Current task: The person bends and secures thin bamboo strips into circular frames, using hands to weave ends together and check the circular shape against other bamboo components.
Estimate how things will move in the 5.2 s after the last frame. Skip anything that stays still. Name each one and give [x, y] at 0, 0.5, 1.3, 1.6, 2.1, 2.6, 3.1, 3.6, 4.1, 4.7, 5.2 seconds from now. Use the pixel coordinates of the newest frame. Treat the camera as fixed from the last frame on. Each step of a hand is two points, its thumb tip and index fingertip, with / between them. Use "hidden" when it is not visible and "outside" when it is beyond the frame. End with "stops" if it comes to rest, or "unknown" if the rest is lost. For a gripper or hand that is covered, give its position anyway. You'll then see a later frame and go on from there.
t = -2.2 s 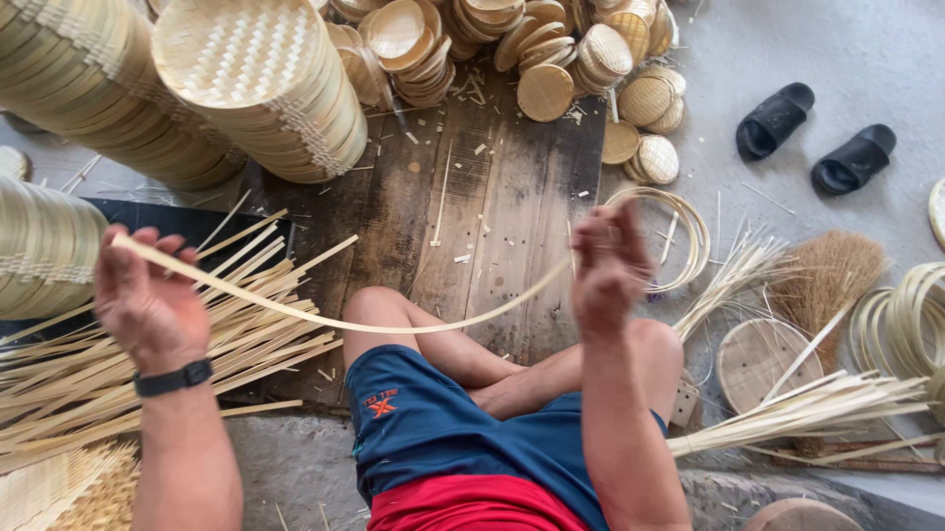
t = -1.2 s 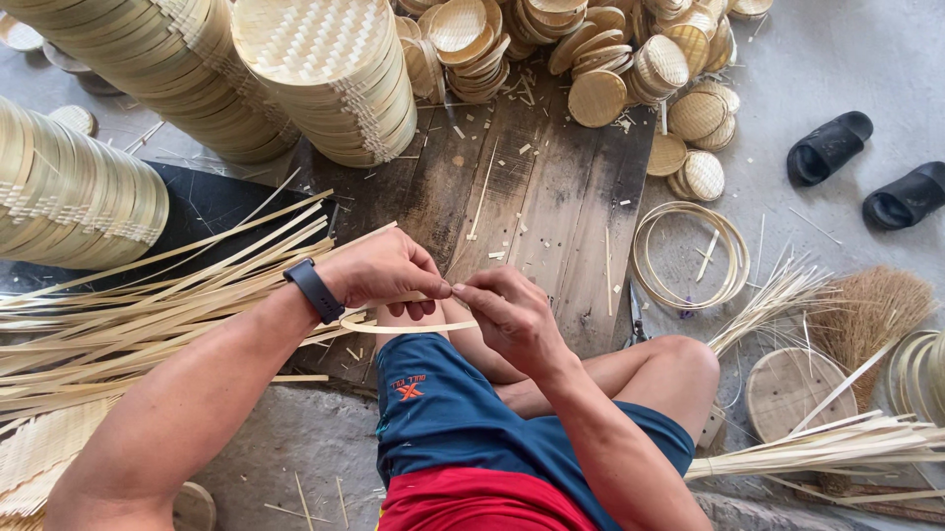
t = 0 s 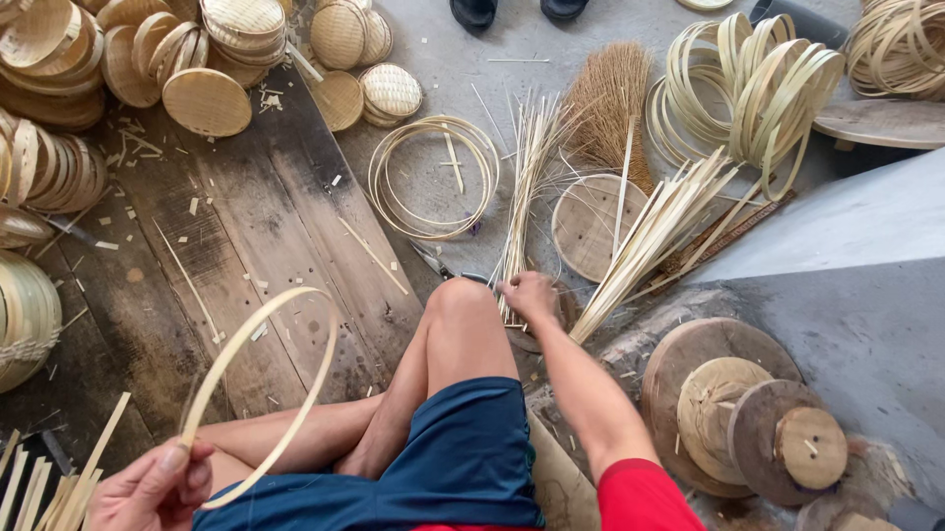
flat bamboo hoop strip: [263, 395] [274, 406] [319, 333] [315, 341] [371, 355] [297, 371] [394, 383] [275, 383] [391, 375] [335, 350] [269, 391]
thin bamboo binding strip: hidden [519, 247] [442, 359] [441, 362] [458, 347] [334, 375] [403, 361] [368, 353] [332, 344] [407, 478] [221, 324]
left hand: [172, 456]/[197, 454] [209, 468]/[234, 468] [312, 402]/[331, 396] [310, 407]/[326, 401] [338, 413]/[353, 416] [324, 412]/[329, 406] [352, 437]/[365, 444] [319, 437]/[318, 423] [355, 449]/[370, 436] [313, 432]/[327, 429] [313, 443]/[313, 424]
right hand: [505, 283]/[514, 283] [511, 262]/[514, 263] [351, 393]/[352, 387] [348, 396]/[350, 395] [348, 380]/[346, 375] [311, 405]/[315, 391] [325, 377]/[333, 391] [298, 451]/[293, 443] [294, 393]/[301, 409] [335, 427]/[342, 431] [319, 442]/[316, 431]

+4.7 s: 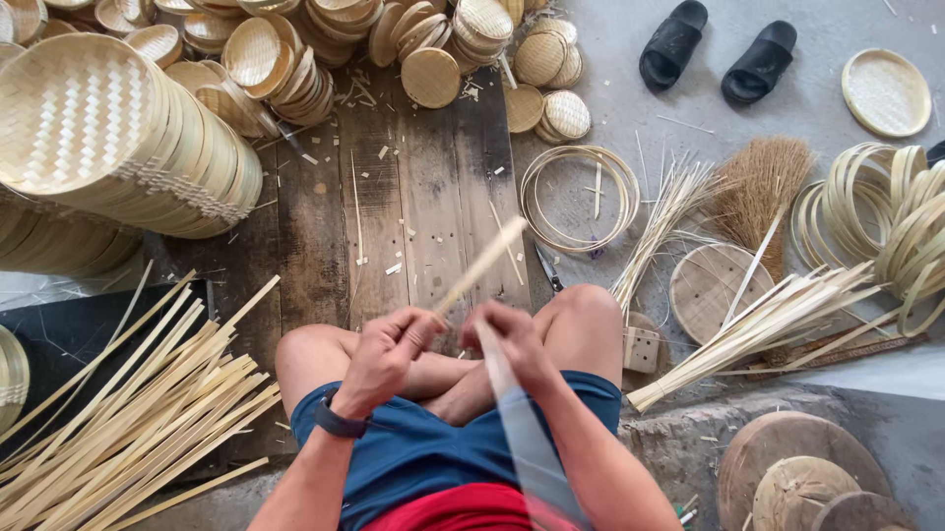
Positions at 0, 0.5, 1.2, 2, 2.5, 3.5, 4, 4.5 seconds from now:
flat bamboo hoop strip: [480, 265] [422, 276] [475, 282] [494, 274] [451, 394] [450, 388] [520, 296] [506, 304]
thin bamboo binding strip: [509, 398] [412, 202] [465, 267] [478, 303] [486, 326] [525, 290] [544, 272] [487, 350]
left hand: [438, 327]/[448, 332] [438, 335]/[442, 320] [448, 344]/[458, 330] [434, 315]/[430, 301] [425, 316]/[431, 314] [429, 292]/[424, 307] [465, 296]/[463, 286] [463, 283]/[463, 274]
right hand: [463, 329]/[464, 336] [449, 334]/[450, 323] [451, 292]/[442, 307] [440, 305]/[427, 302] [434, 340]/[434, 332] [479, 313]/[474, 298] [485, 293]/[473, 318] [493, 374]/[500, 398]

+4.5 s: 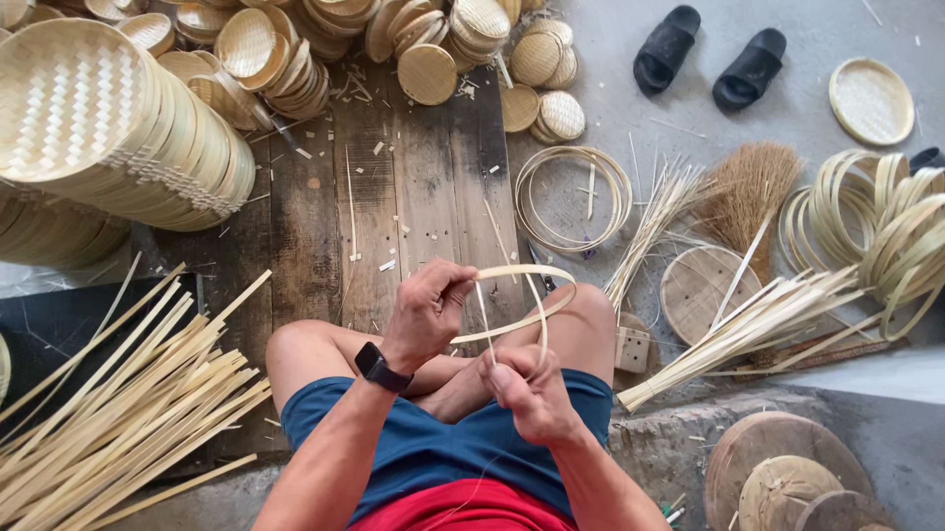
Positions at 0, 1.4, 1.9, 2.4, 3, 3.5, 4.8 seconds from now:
flat bamboo hoop strip: [509, 302] [497, 342] [500, 382] [532, 224] [568, 184] stops
thin bamboo binding strip: [492, 347] [488, 351] [489, 310] hidden hidden [353, 233] [602, 187]
flat bamboo hoop strip: hidden hidden hidden hidden hidden [290, 284] [364, 283]
left hand: [469, 280]/[469, 270] [445, 271]/[459, 273] [474, 242]/[484, 305] [340, 257]/[334, 255] [247, 372]/[224, 365] [283, 299]/[273, 285] [114, 340]/[65, 339]
right hand: [497, 371]/[503, 395] [507, 275]/[491, 238] [485, 287]/[497, 284] [602, 203]/[611, 216] [546, 215]/[536, 210] [346, 282]/[352, 264] [545, 157]/[567, 135]

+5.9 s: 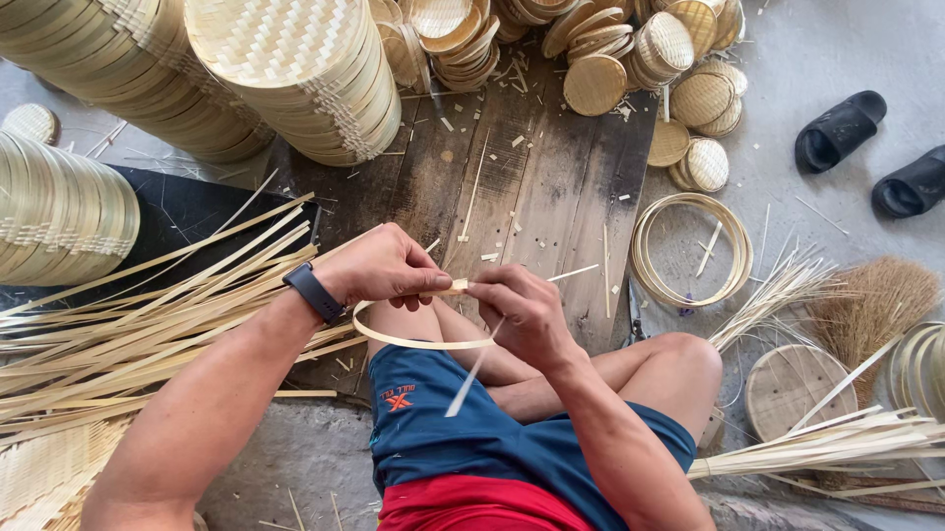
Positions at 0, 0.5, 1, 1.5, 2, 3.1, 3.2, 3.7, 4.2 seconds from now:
thin bamboo binding strip: [502, 322] [504, 330] [600, 293] [530, 290] [524, 303] [545, 293] [528, 258] [567, 302] hidden
flat bamboo hoop strip: [424, 317] [427, 333] [462, 320] [492, 226] [497, 228] [532, 275] [535, 281] [621, 384] [550, 284]
left hand: [448, 280]/[440, 292] [453, 296]/[449, 315] [450, 283]/[459, 297] [453, 275]/[466, 274] [455, 273]/[469, 272] [527, 325]/[533, 320] [528, 326]/[532, 322] [546, 392]/[553, 398] [519, 318]/[519, 317]
right hand: [482, 298]/[468, 287] [481, 306]/[467, 297] [513, 287]/[533, 283] [551, 303]/[548, 305] [559, 312]/[556, 326] [566, 317]/[573, 299] [546, 318]/[552, 308] [535, 317]/[532, 331] [534, 352]/[535, 344]

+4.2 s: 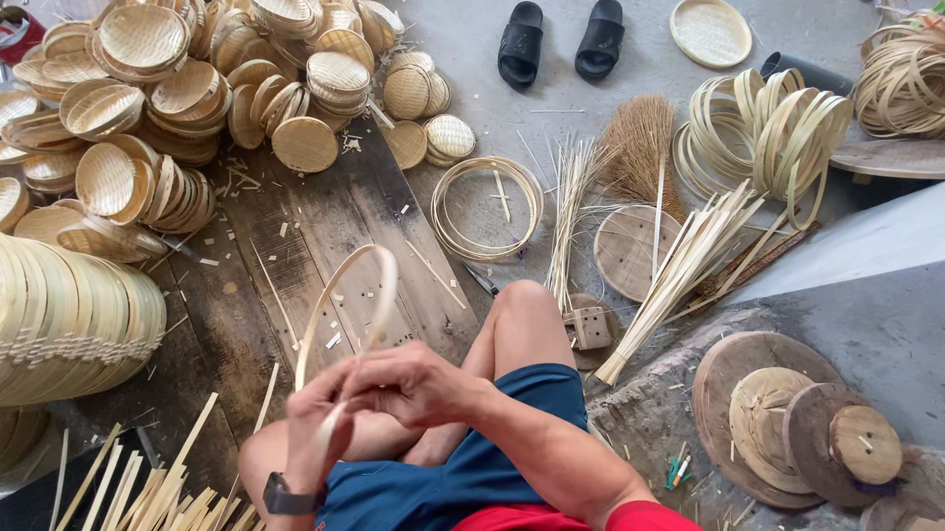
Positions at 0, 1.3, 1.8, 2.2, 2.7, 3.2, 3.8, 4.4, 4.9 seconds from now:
thin bamboo binding strip: hidden hidden [442, 310] [422, 289] hidden hidden [377, 345] [361, 349] [335, 352]
flat bamboo hoop strip: [349, 332] [412, 316] [388, 306] [440, 303] [375, 431] [381, 436] [396, 319] [328, 314] [293, 314]
left hand: [352, 375]/[356, 373] [382, 382]/[391, 363] [366, 367]/[350, 342] [351, 371]/[352, 358] [368, 367]/[374, 358] [362, 348]/[370, 367] [342, 345]/[339, 331] [285, 339]/[284, 326] [244, 367]/[251, 356]
right hand: [362, 402]/[361, 393] [370, 327]/[364, 345] [374, 352]/[363, 352] [358, 353]/[356, 354] [375, 366]/[377, 361] [378, 357]/[380, 352] [406, 338]/[401, 359] [436, 306]/[436, 307] [486, 278]/[492, 267]

